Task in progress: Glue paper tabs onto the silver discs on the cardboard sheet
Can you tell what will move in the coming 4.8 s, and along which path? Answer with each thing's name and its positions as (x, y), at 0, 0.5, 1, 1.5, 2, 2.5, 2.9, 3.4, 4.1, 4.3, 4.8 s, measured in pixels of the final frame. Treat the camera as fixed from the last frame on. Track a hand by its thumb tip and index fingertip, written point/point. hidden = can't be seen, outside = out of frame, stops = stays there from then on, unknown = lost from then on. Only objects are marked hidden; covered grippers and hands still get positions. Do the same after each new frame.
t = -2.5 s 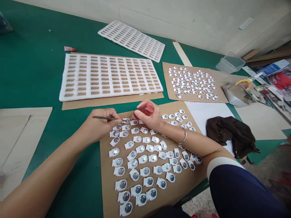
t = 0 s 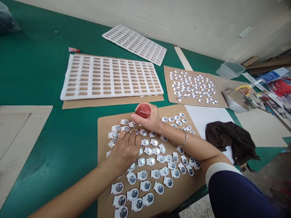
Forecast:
red glue squeeze bottle: (143, 111) (142, 112) (143, 111) (144, 110) (144, 110) (146, 111) (145, 111) (145, 110) (146, 111) (146, 112) (149, 105)
metal tweezers: hidden hidden hidden hidden (123, 138) (122, 139) (123, 139) (123, 140) (119, 134) (117, 132) (115, 128)
left hand: (134, 138)/(137, 142) (134, 139)/(137, 143) (134, 139)/(136, 141) (133, 139)/(136, 140) (132, 132)/(133, 134) (131, 132)/(132, 134) (130, 134)/(131, 135) (130, 134)/(131, 134) (129, 130)/(130, 131) (129, 128)/(129, 130) (131, 126)/(128, 128)
right hand: (129, 118)/(136, 113) (129, 117)/(136, 114) (130, 116)/(137, 113) (131, 114)/(138, 111) (132, 114)/(139, 112) (133, 114)/(140, 112) (132, 115)/(139, 112) (133, 114)/(139, 112) (132, 115)/(140, 112) (133, 116)/(140, 112) (135, 107)/(142, 107)

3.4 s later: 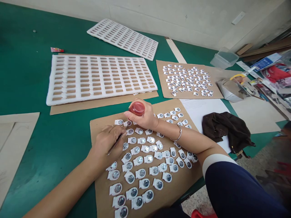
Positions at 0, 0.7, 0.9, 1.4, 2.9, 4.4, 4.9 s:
red glue squeeze bottle: (137, 109) (137, 110) (138, 111) (140, 104) (147, 109) (144, 116) (145, 115)
metal tweezers: (116, 142) (112, 136) (109, 134) (108, 131) (112, 126) (109, 125) (109, 125)
left hand: (124, 134)/(125, 135) (123, 130)/(123, 131) (123, 129)/(123, 130) (124, 127)/(122, 129) (125, 125)/(123, 128) (125, 124)/(121, 127) (124, 124)/(121, 126)
right hand: (123, 114)/(131, 111) (123, 115)/(132, 112) (124, 117)/(132, 112) (125, 107)/(133, 106) (135, 110)/(140, 108) (132, 120)/(137, 116) (134, 118)/(138, 115)

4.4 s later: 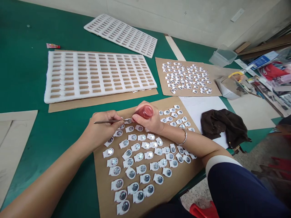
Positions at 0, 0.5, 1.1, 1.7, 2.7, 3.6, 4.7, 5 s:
red glue squeeze bottle: (144, 113) (145, 111) (146, 111) (146, 110) (146, 110) (148, 98) (140, 113) (137, 116)
metal tweezers: (109, 122) (109, 122) (109, 122) (109, 122) (109, 122) (104, 131) (125, 162) (130, 165)
left hand: (126, 121)/(122, 124) (124, 121)/(121, 124) (125, 121)/(121, 124) (125, 122)/(121, 124) (125, 122)/(121, 124) (125, 128)/(122, 128) (128, 147)/(133, 148) (128, 148)/(132, 149)
right hand: (132, 117)/(137, 113) (134, 115)/(138, 112) (134, 114)/(139, 112) (135, 113)/(139, 111) (134, 112)/(139, 110) (143, 88)/(144, 96) (125, 119)/(133, 116) (123, 123)/(132, 120)

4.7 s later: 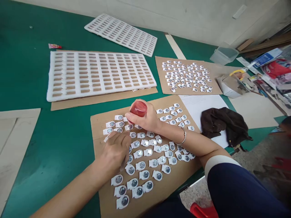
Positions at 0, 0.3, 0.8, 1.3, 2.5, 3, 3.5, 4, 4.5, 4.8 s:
red glue squeeze bottle: (138, 110) (136, 113) (136, 115) (136, 115) (137, 116) (137, 117) (138, 117) (138, 117) (150, 105) (149, 119)
metal tweezers: (125, 158) (129, 161) (129, 162) (129, 162) (128, 162) (128, 162) (128, 162) (127, 159) (115, 133) (114, 136)
left hand: (127, 144)/(132, 144) (128, 144)/(132, 146) (128, 144)/(131, 147) (129, 145)/(132, 147) (128, 145)/(131, 148) (128, 145)/(132, 147) (128, 144)/(131, 149) (128, 144)/(130, 148) (126, 131)/(125, 136) (127, 133)/(124, 136)
right hand: (123, 116)/(131, 113) (122, 120)/(131, 117) (121, 122)/(128, 118) (122, 121)/(129, 118) (122, 123)/(129, 118) (123, 123)/(130, 118) (123, 123)/(131, 117) (124, 123)/(131, 118) (139, 102)/(142, 104) (137, 123)/(141, 117)

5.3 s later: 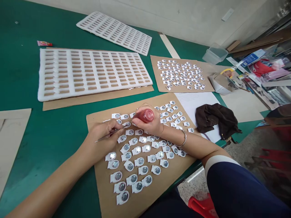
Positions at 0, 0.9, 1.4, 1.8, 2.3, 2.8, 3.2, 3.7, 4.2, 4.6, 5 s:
red glue squeeze bottle: (145, 116) (145, 120) (145, 120) (145, 120) (144, 121) (144, 122) (145, 116) (149, 103) (149, 112) (144, 118) (140, 121)
metal tweezers: (110, 134) (110, 134) (109, 133) (109, 133) (109, 133) (109, 133) (109, 132) (110, 147) (118, 153) (128, 169) (131, 169)
left hand: (125, 129)/(122, 133) (125, 129)/(123, 133) (125, 129)/(123, 132) (126, 129)/(123, 132) (126, 129)/(123, 132) (126, 129)/(123, 132) (125, 128)/(122, 131) (124, 137)/(123, 137) (126, 145)/(129, 144) (128, 151)/(134, 153) (129, 152)/(135, 153)
right hand: (132, 121)/(137, 114) (132, 125)/(137, 119) (132, 125)/(137, 119) (131, 125)/(136, 119) (131, 126)/(136, 120) (131, 127)/(135, 121) (134, 119)/(138, 115) (142, 97)/(142, 103) (138, 113)/(141, 111) (130, 126)/(135, 119) (127, 129)/(134, 124)

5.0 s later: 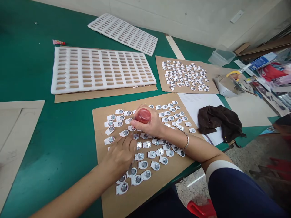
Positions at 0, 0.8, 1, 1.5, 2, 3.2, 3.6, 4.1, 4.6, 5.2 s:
red glue squeeze bottle: (142, 116) (143, 116) (143, 116) (143, 116) (144, 116) (145, 105) (153, 118) (152, 117) (151, 121) (151, 123)
metal tweezers: (131, 161) (131, 162) (131, 162) (130, 162) (130, 163) (119, 126) stops
left hand: (130, 146)/(135, 147) (132, 145)/(135, 148) (133, 145)/(134, 148) (131, 145)/(135, 148) (129, 146)/(134, 145) (133, 130)/(128, 130) (132, 130)/(127, 131) stops
right hand: (129, 123)/(136, 119) (129, 122)/(135, 118) (130, 121)/(135, 118) (130, 121)/(136, 118) (130, 121)/(137, 118) (133, 107)/(140, 109) (143, 121)/(146, 117) (141, 123)/(144, 117) (139, 126)/(144, 120) (138, 129)/(143, 123)

